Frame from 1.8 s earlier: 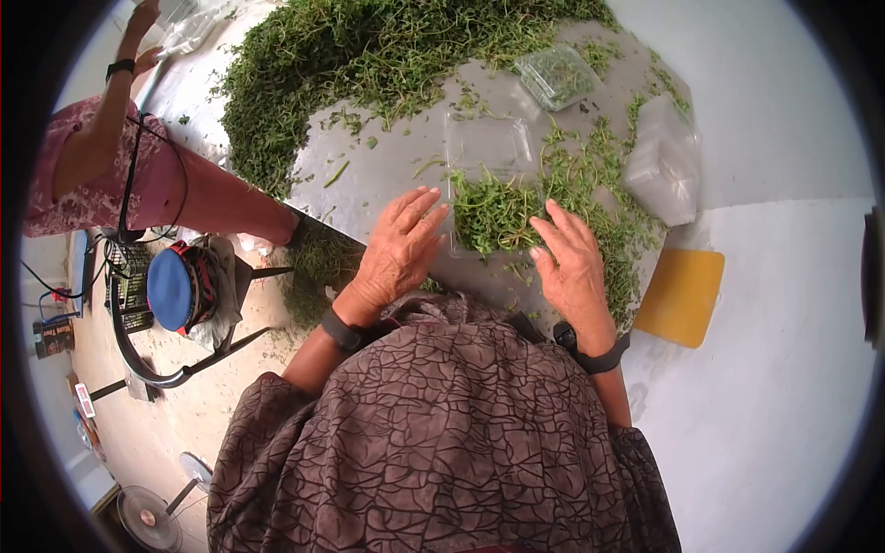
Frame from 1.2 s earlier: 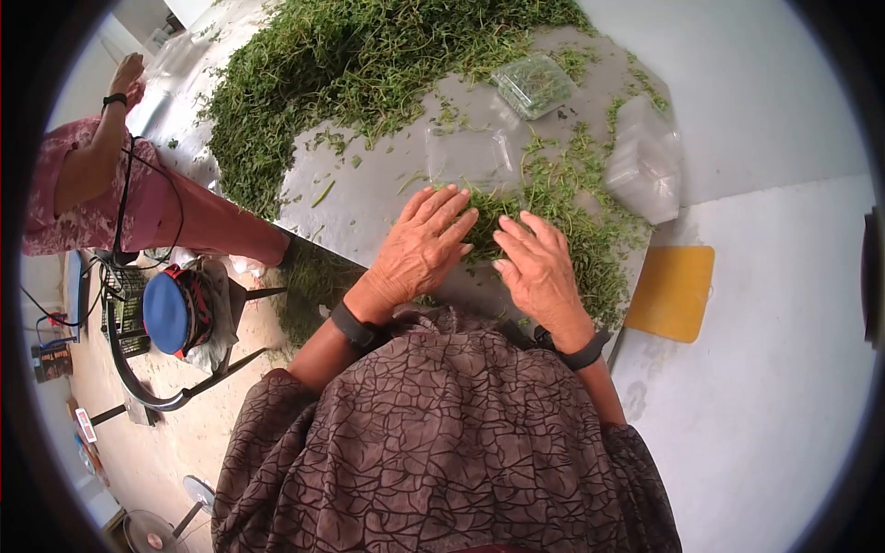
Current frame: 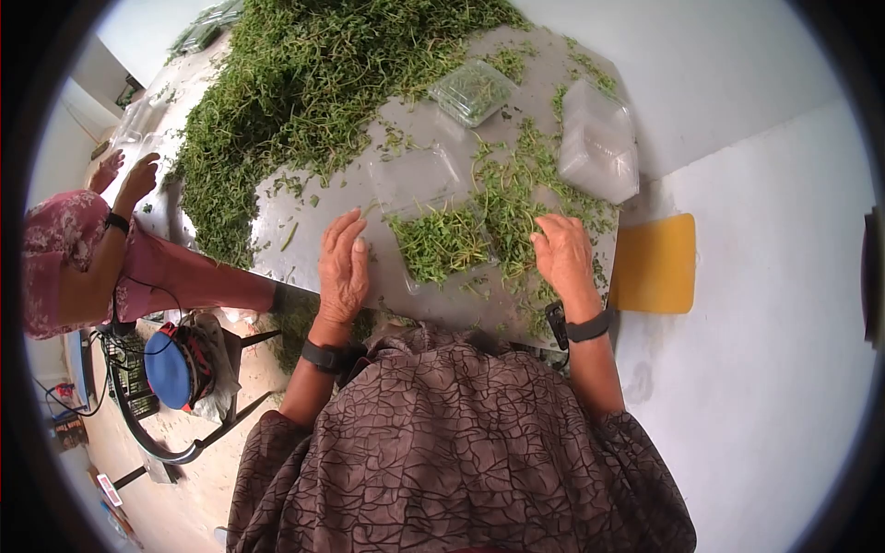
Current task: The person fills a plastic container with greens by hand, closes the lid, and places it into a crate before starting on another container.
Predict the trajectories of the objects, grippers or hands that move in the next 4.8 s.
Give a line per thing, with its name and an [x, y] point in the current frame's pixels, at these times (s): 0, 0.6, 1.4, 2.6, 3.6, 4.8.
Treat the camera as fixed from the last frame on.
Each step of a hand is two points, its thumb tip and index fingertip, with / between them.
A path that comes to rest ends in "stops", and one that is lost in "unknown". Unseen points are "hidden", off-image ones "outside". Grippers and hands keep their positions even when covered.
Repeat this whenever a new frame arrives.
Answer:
pinch of green sprigs: hidden hidden [528, 251] [471, 216] hidden hidden
left hand: [362, 241]/[365, 223] [361, 250]/[365, 241] [368, 252]/[370, 246] [370, 255]/[370, 246] [390, 263]/[386, 250] [428, 275]/[432, 237]
right hand: [535, 238]/[540, 219] [532, 219]/[535, 213] [530, 270]/[533, 269] [483, 224]/[481, 215] [449, 270]/[433, 243] [478, 257]/[473, 230]

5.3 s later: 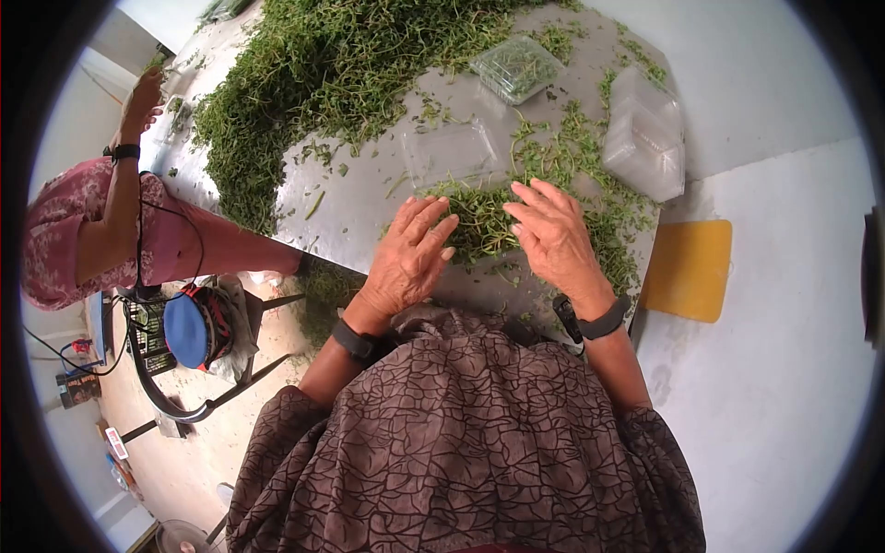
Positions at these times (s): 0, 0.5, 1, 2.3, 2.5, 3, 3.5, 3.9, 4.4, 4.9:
clear plastic clamshell container: [460, 196] [460, 196] [460, 196] [483, 188] [490, 185] [492, 188] [488, 192] [482, 201] [480, 216] [478, 221]
left hand: [447, 250]/[456, 216] [458, 253]/[468, 224] [427, 235]/[432, 211] [432, 230]/[435, 217] [439, 233]/[443, 221] [454, 217]/[449, 184] [454, 223]/[449, 189] [455, 241]/[429, 186] [459, 213]/[452, 166] [443, 204]/[430, 190]
right hand: [517, 229]/[512, 205] [490, 226]/[493, 206] [507, 219]/[513, 198] [506, 237]/[526, 200] [492, 244]/[525, 197] [498, 236]/[533, 196] [502, 244]/[520, 211] [514, 227]/[520, 224] [518, 220]/[515, 242] [539, 222]/[526, 233]

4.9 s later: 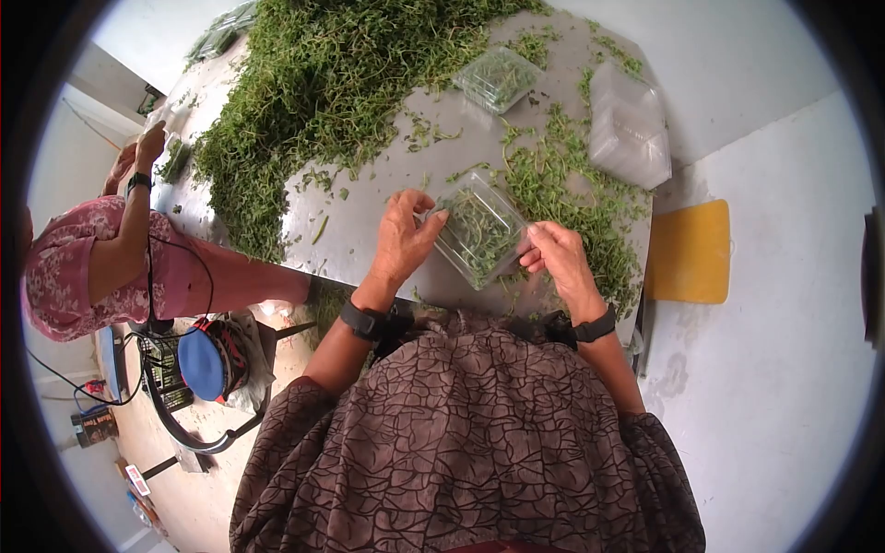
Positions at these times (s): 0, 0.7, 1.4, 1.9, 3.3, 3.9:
clear plastic clamshell container: [477, 228] [489, 261] [482, 262] [482, 250] stops
left hand: [442, 216]/[428, 204] [462, 211]/[453, 202] [447, 207]/[448, 220] [439, 202]/[437, 217] [440, 220]/[441, 222] [439, 221]/[442, 223]

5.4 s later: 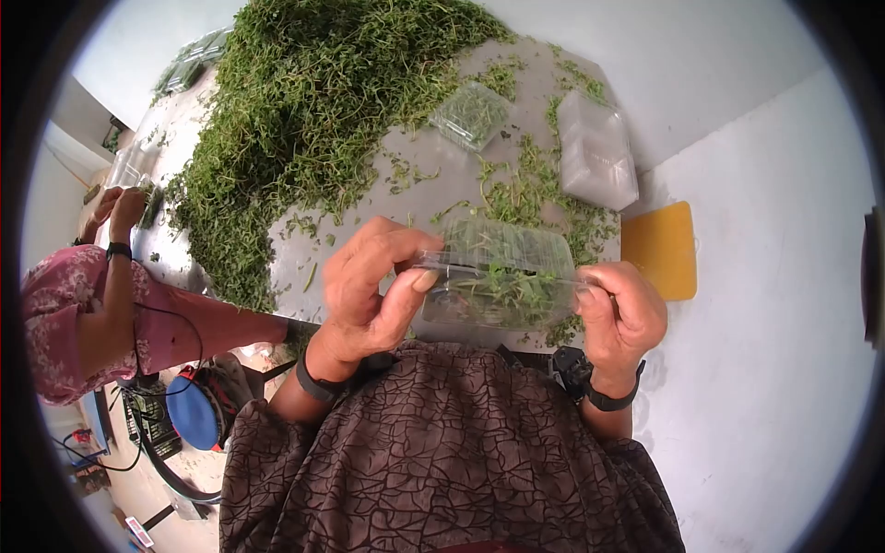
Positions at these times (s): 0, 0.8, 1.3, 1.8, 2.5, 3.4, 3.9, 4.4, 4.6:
clear plastic clamshell container: [501, 272] [499, 307] [475, 281] [456, 286] [450, 282] [402, 253] [408, 251] stops
small pile of loose greens: [536, 200] [536, 200] [536, 200] [536, 200] [540, 237] [522, 245] [522, 235] stops
left hand: [426, 265]/[430, 244] [416, 309]/[416, 283] [440, 225]/[439, 235] [421, 247]/[413, 258] [411, 252]/[407, 265] [348, 257]/[354, 274] [352, 263]/[359, 272] [357, 264]/[362, 273] [359, 264]/[363, 273]
right hand: [577, 283]/[587, 273] [586, 333]/[597, 329] [531, 256]/[531, 270] [501, 271]/[501, 285] [557, 304]/[581, 285] [573, 299]/[592, 276] [553, 243]/[560, 216] [485, 152]/[499, 116] [488, 111]/[519, 100]

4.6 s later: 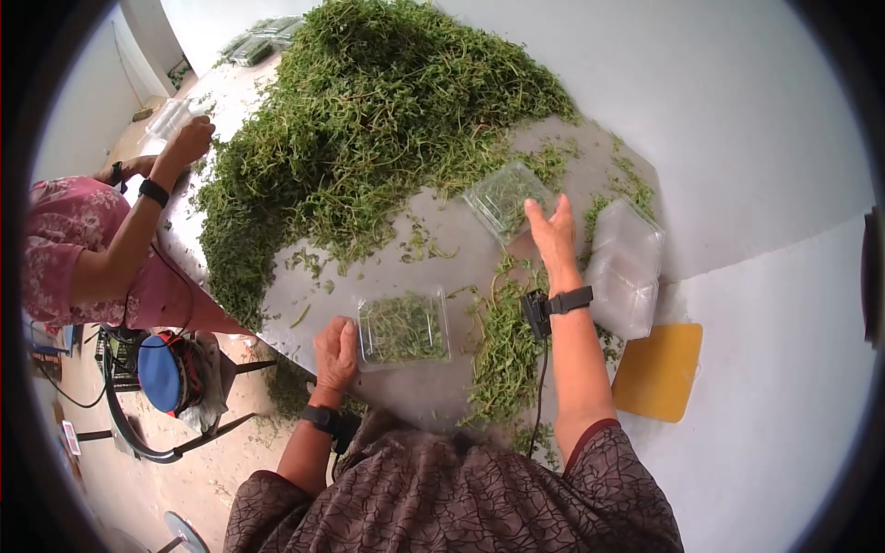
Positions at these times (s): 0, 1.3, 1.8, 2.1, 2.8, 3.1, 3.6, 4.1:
clear plastic clamshell container: [402, 329] [403, 323] [406, 318] [411, 320] [426, 317] [457, 324] [426, 328] [399, 298]
clear plastic clamshell container: [510, 202] [540, 378] [559, 407] [557, 409] [557, 406] [558, 401] [560, 413] [613, 482]
left hand: [349, 323]/[351, 331] [353, 318]/[356, 326] [352, 303]/[355, 314] [369, 288]/[367, 276] [375, 302]/[394, 300] [402, 305]/[410, 301] [385, 310]/[385, 311] [364, 290]/[378, 276]
right hand: [526, 203]/[563, 196] [585, 380]/[588, 382] [588, 420]/[582, 422] [586, 418]/[579, 420] [585, 412]/[578, 415] [585, 410]/[577, 409] [564, 418]/[556, 425] [610, 494]/[601, 496]

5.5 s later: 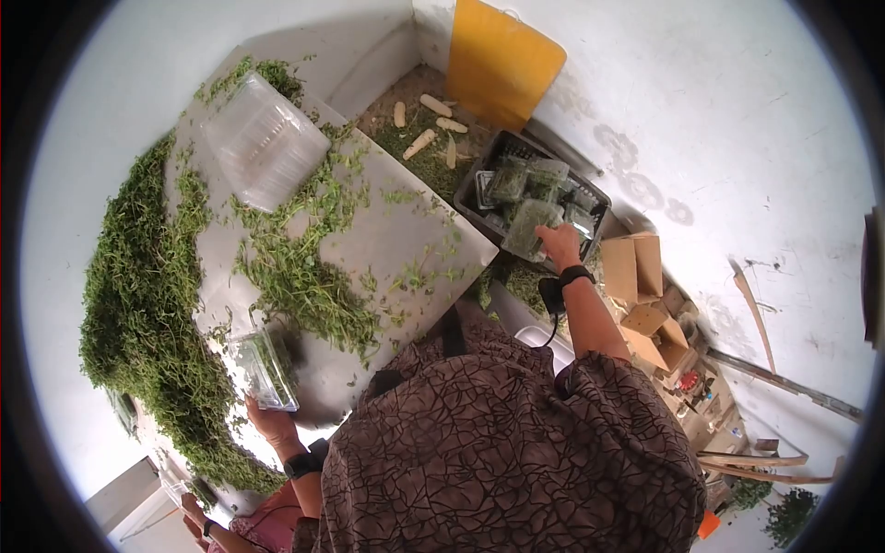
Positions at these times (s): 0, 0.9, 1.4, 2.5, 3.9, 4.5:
clear plastic clamshell container: [264, 369] [254, 366] [341, 339] [564, 225] hidden hidden
left hand: [243, 398]/[250, 379] [237, 398]/[230, 384] [272, 349]/[269, 329] [272, 349]/[278, 340] [280, 387]/[279, 386] [289, 393]/[283, 389]
right hand: [538, 228]/[548, 244] [527, 231]/[525, 235] [409, 370]/[393, 310] [576, 233]/[570, 237] [417, 266]/[411, 235] [342, 326]/[317, 297]

